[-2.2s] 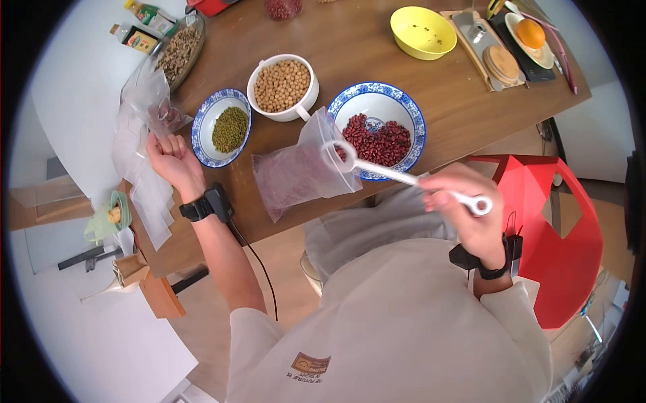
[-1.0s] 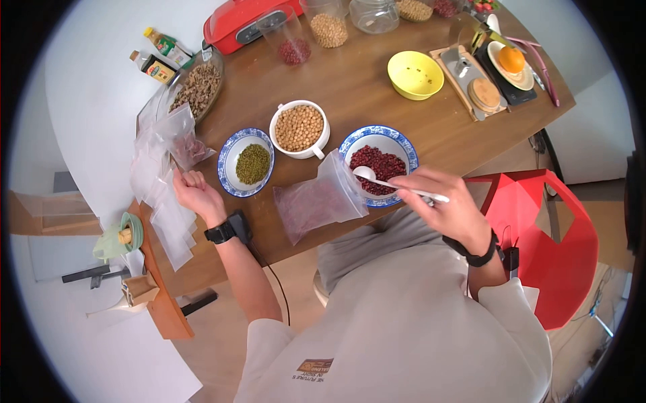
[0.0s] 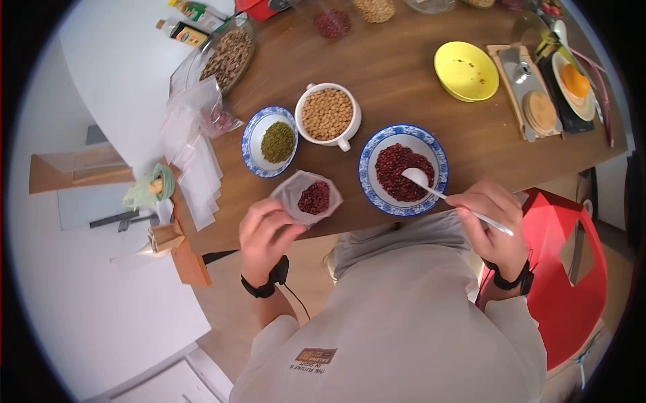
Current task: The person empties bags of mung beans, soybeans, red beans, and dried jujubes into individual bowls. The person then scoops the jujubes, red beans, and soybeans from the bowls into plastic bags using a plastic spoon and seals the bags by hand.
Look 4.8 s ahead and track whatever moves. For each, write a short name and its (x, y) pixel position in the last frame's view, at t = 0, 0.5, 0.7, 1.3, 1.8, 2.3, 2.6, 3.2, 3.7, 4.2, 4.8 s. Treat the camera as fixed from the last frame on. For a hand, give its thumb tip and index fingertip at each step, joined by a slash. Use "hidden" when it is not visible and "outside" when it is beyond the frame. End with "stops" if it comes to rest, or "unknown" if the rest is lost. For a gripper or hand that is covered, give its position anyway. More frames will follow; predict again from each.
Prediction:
white plastic spoon: (452, 199) (441, 194) (461, 202) (438, 212) (442, 200) (444, 190) (439, 192) (408, 204) (451, 186) (447, 186) (421, 203)
clear zip bag of red beans: (307, 198) (285, 197) (318, 181) (351, 185) (354, 186) (345, 188) stops
left hand: (305, 227)/(291, 220) (265, 216)/(260, 216) (319, 215)/(308, 209) (367, 224)/(343, 166) (372, 218)/(356, 156) (348, 212)/(325, 166) (257, 189)/(260, 182) (189, 155)/(206, 160) (193, 159)/(206, 167) stops
right hand: (457, 208)/(455, 203) (448, 212)/(447, 201) (461, 219)/(461, 208) (446, 227)/(441, 218) (453, 216)/(447, 207) (455, 207)/(447, 195) (452, 204)/(448, 193) (427, 221)/(422, 207) (461, 206)/(458, 193) (468, 198)/(461, 187) (434, 228)/(430, 220)

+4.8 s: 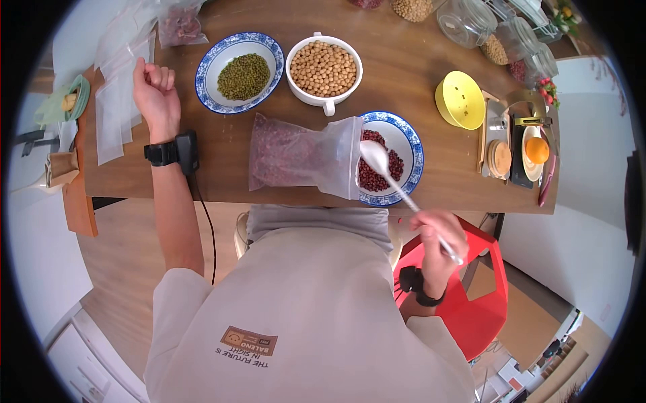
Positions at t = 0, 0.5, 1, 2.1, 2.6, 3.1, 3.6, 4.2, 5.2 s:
white plastic spoon: (407, 197) (407, 189) (387, 206) (430, 204) (436, 201) (436, 198) (418, 212) (429, 196) (410, 208)
clear zip bag of red beans: (306, 155) (306, 155) (306, 155) (306, 155) (322, 138) (240, 144) (258, 140) (315, 149) (307, 156)
left hand: (140, 59)/(151, 73) (142, 59)/(152, 74) (141, 59)/(150, 75) (141, 56)/(154, 76) (355, 198)/(373, 183) (238, 175)/(233, 165) (262, 185)/(263, 181) (341, 195)/(357, 181) (136, 58)/(153, 51)
right hand: (415, 224)/(413, 216) (418, 205)/(415, 194) (401, 228)/(398, 216) (433, 220)/(435, 209) (439, 213)/(440, 204) (439, 209)/(440, 201) (423, 221)/(423, 214) (429, 209)/(433, 199) (410, 231)/(410, 217)

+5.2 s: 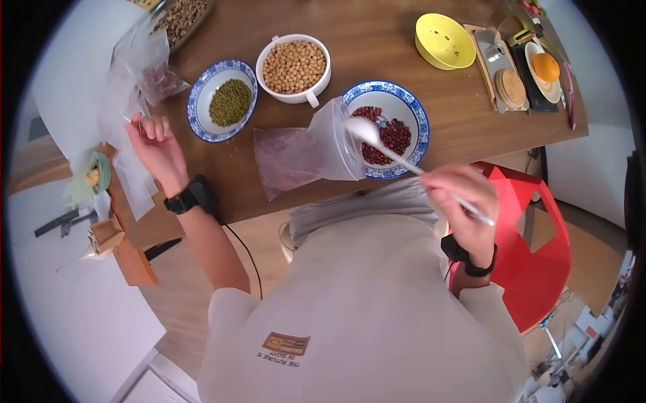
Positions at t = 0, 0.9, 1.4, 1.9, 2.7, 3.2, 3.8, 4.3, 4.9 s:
white plastic spoon: (416, 169) (420, 147) (426, 146) (419, 150) (431, 139) (419, 148) (405, 169) (393, 175) (414, 155)
left hand: (127, 126)/(139, 115) (134, 130)/(148, 134) stops
right hand: (425, 195)/(418, 180) (453, 164)/(442, 151) (445, 168)/(439, 158) (440, 160)/(432, 150) (448, 161)/(442, 149) (443, 158)/(433, 149) (417, 198)/(414, 184) (413, 198)/(408, 186) (425, 171)/(422, 158)

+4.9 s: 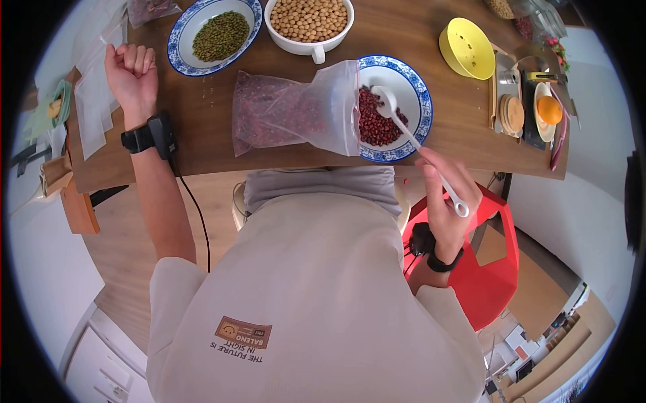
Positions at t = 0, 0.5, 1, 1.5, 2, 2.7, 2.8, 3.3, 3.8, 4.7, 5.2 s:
white plastic spoon: (417, 145) (426, 140) (431, 148) (411, 145) (403, 161) (432, 165) (444, 165) (445, 164) (429, 166) (432, 173) (429, 164)
right hand: (424, 165)/(424, 151) (449, 169)/(444, 151) (438, 179)/(437, 166) (426, 163)/(422, 149) (420, 185)/(423, 169) (436, 185)/(437, 175) (446, 180)/(446, 172) (459, 176)/(448, 167) (430, 182)/(432, 173) (424, 189)/(436, 182) (422, 181)/(428, 173)

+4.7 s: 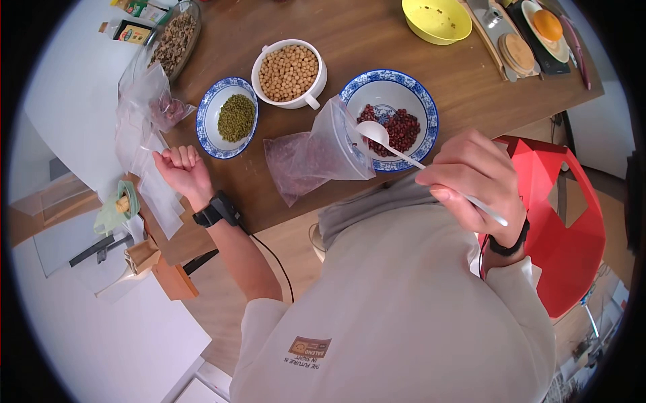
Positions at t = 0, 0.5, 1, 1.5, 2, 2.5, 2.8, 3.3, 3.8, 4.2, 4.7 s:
white plastic spoon: (425, 168) (414, 163) (446, 140) (454, 142) (460, 145) (447, 144) (439, 152) (448, 140) (450, 136) (430, 147) (421, 143)
clear zip bag of red beans: (318, 153) (318, 153) (318, 153) (318, 153) (319, 148) (242, 182) (292, 156) (328, 143) (332, 152) (319, 154) (319, 154)
left hand: (152, 154)/(169, 158) (152, 154)/(168, 158) (152, 153)/(168, 159) (226, 145)/(237, 145) (312, 179)/(324, 165) (201, 211)/(205, 208) (277, 188)/(282, 183) (340, 174)/(350, 162) (352, 182)/(339, 104) (200, 110)/(199, 90) (143, 139)/(166, 130)
right hand: (425, 186)/(429, 177) (416, 181)/(415, 172) (452, 149)/(449, 149) (455, 147)/(452, 145) (461, 148)/(459, 147) (459, 149)/(454, 150) (447, 161)/(443, 157) (455, 151)/(452, 144) (455, 151)/(452, 140) (445, 163)/(439, 150) (452, 162)/(444, 151)

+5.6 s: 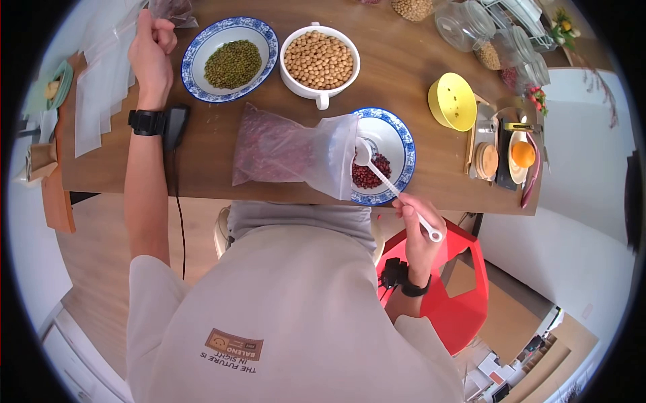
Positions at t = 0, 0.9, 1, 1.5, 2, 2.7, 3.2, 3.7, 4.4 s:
white plastic spoon: (395, 189) (418, 193) (419, 189) (404, 191) (393, 211) (417, 210) (433, 213) (434, 216) (420, 208)
clear zip bag of red beans: (296, 151) (296, 151) (296, 151) (296, 151) (296, 151) (296, 151) (296, 151) (271, 140) (236, 127)
left hand: (144, 16)/(169, 26) (143, 16)/(169, 26) (144, 16)/(169, 25) (144, 17)/(170, 25) (143, 16)/(169, 26) (145, 14)/(169, 32) (326, 139)/(333, 130) (289, 192)/(287, 177) (238, 168)/(232, 157)
right hand: (403, 206)/(401, 195) (424, 223)/(424, 212) (423, 212)/(423, 202) (423, 213)/(418, 201) (398, 239)/(399, 225) (421, 231)/(425, 222) (434, 225)/(433, 221) (436, 226)/(436, 222) (420, 222)/(421, 217)

